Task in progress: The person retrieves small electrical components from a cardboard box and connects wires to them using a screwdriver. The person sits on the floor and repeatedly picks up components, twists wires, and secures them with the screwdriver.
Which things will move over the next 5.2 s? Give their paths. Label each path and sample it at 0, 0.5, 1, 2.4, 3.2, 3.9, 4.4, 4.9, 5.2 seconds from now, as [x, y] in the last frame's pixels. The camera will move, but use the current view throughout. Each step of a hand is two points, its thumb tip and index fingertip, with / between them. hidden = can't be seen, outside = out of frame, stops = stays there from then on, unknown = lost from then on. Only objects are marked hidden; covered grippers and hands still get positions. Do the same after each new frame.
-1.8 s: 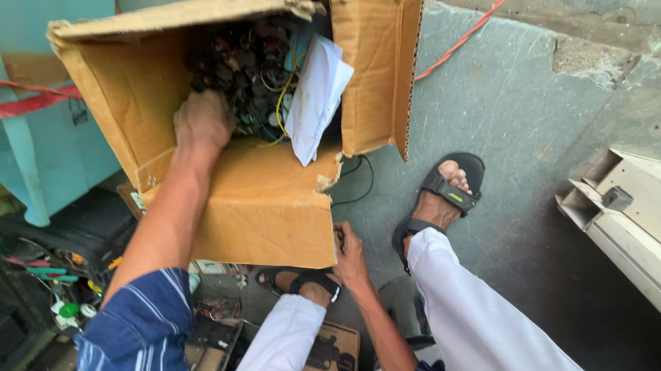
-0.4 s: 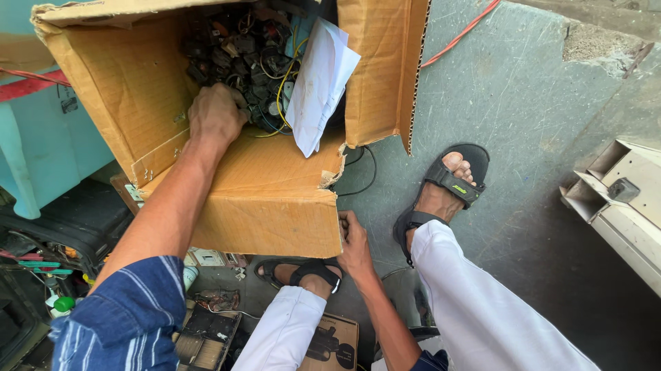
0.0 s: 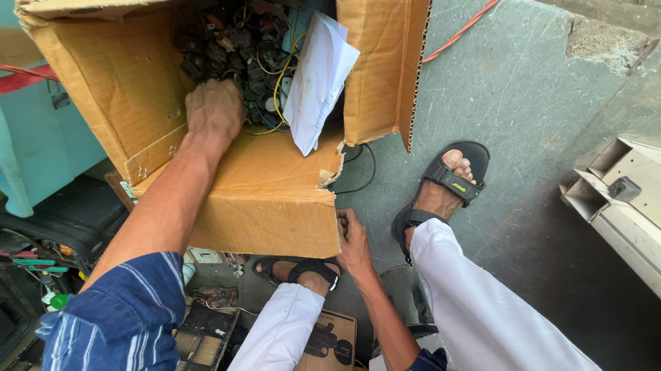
small white and metal electrical component: hidden hidden [154, 322] [250, 332] stops
black test lead wires: [372, 175] [375, 188] hidden [309, 244] [320, 244] [327, 243] [330, 243] stops
left hand: [233, 105]/[232, 104] [262, 117]/[242, 112] [151, 320]/[153, 297] [292, 286]/[295, 269] [277, 263]/[284, 263] [288, 264]/[293, 271] [292, 260]/[296, 265] [293, 259]/[299, 263] [294, 257]/[301, 256]
right hand: [336, 219]/[334, 217] [350, 222]/[351, 220] [335, 209]/[336, 198] [304, 254]/[309, 247] [309, 255]/[315, 249] [312, 252]/[317, 247] [305, 258]/[310, 252] stops

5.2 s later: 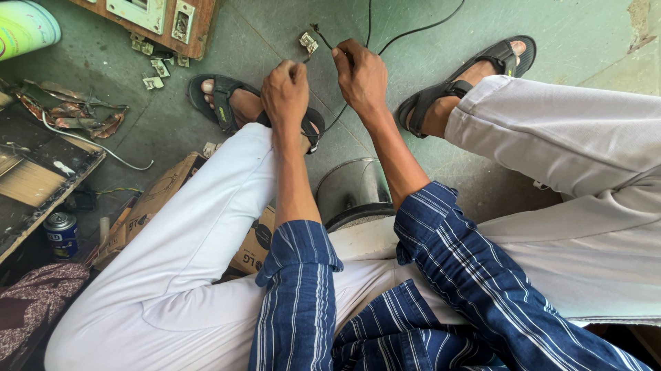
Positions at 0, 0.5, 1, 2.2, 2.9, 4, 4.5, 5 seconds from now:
black test lead wires: [386, 46] [382, 36] [382, 38] [381, 39] [380, 40] [393, 26] [387, 25] [380, 24]
left hand: [298, 63]/[297, 75] [285, 61]/[277, 80] [289, 60]/[279, 82] [289, 59]/[280, 80] [289, 60]/[278, 78] [323, 45]/[332, 37] [319, 72]/[309, 79] [312, 54]/[304, 55]
right hand: [336, 49]/[339, 52] [337, 49]/[339, 50] [336, 51]/[338, 52] [336, 52]/[339, 56] [335, 52]/[339, 57] [353, 44]/[351, 49] [404, 31]/[398, 31] [401, 28]/[395, 32]

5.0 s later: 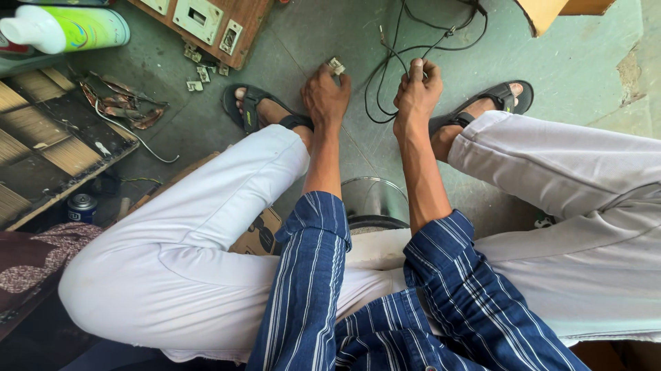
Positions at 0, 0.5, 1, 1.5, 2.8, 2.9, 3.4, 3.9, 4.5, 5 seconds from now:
small white and metal electrical component: [336, 67] [198, 55] stops
small grey metal electrical component: hidden hidden hidden hidden hidden hidden hidden outside outside [324, 50]
black test lead wires: [401, 54] [402, 54] [394, 42] [464, 25] [459, 27] [456, 30] [441, 45] [435, 44] [387, 21] [385, 19]
left hand: [339, 72]/[332, 73] [238, 78]/[245, 77] outside outside outside outside outside outside outside [303, 65]/[296, 62]
right hand: [418, 59]/[413, 63] [412, 57]/[408, 62] [386, 54]/[380, 63] [388, 48]/[384, 47] [394, 41]/[388, 42] [394, 43]/[388, 44] [381, 74]/[374, 71] [365, 77]/[366, 69] [388, 31]/[383, 41] [380, 34]/[376, 43]

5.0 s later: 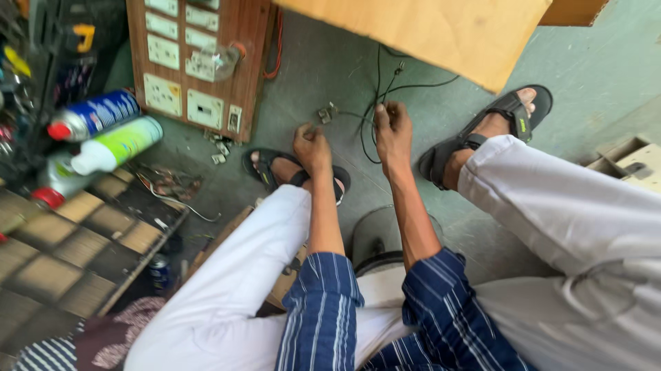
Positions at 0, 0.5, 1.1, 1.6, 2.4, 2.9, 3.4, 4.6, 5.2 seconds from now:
black test lead wires: [384, 93] [386, 124] [408, 137] [404, 137] stops
left hand: [321, 131]/[316, 128] [340, 150]/[348, 141] [330, 146]/[333, 152] stops
right hand: [381, 108]/[380, 113] [356, 141]/[361, 145] [365, 138]/[374, 141] [364, 145]/[369, 149] [356, 139]/[363, 141] [355, 136]/[361, 138] stops

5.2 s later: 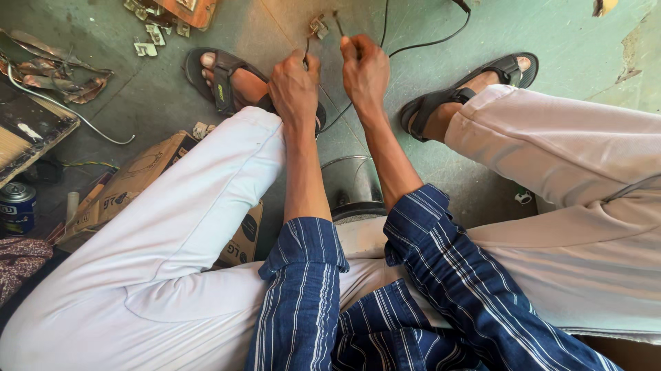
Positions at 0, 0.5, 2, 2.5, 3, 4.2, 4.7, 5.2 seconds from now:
black test lead wires: [397, 50] [399, 48] [429, 11] outside [408, 14] [422, 10] [441, 4] hidden
left hand: [309, 55]/[302, 66] [309, 55]/[304, 64] [189, 42]/[189, 44] outside outside outside outside outside
right hand: [343, 37]/[348, 46] [348, 37]/[350, 43] [412, 17]/[404, 31] outside/[381, 10] [379, 11]/[365, 17] [338, 41]/[344, 25] [360, 19]/[366, 12] [365, 22]/[368, 14]

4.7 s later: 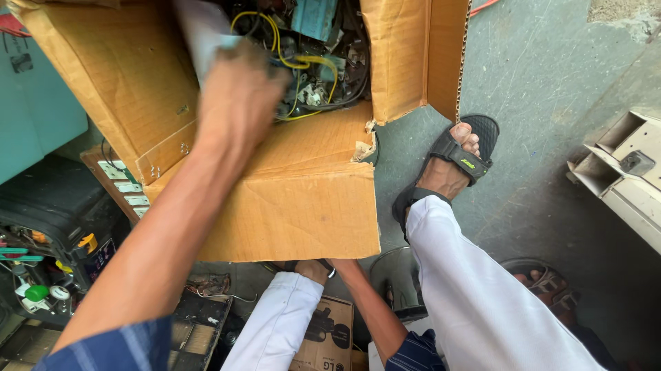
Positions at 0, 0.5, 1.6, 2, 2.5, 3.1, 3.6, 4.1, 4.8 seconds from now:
folded white paper: [205, 36] [188, 57] [188, 57] [188, 57] [171, 27] [183, 22] stops
left hand: [258, 90]/[270, 78] [337, 54]/[360, 33] [315, 47]/[318, 41] [278, 63]/[263, 74] [239, 76]/[230, 47] [255, 80]/[249, 64] [231, 45]/[229, 44] [266, 76]/[281, 60] [221, 19]/[223, 22]

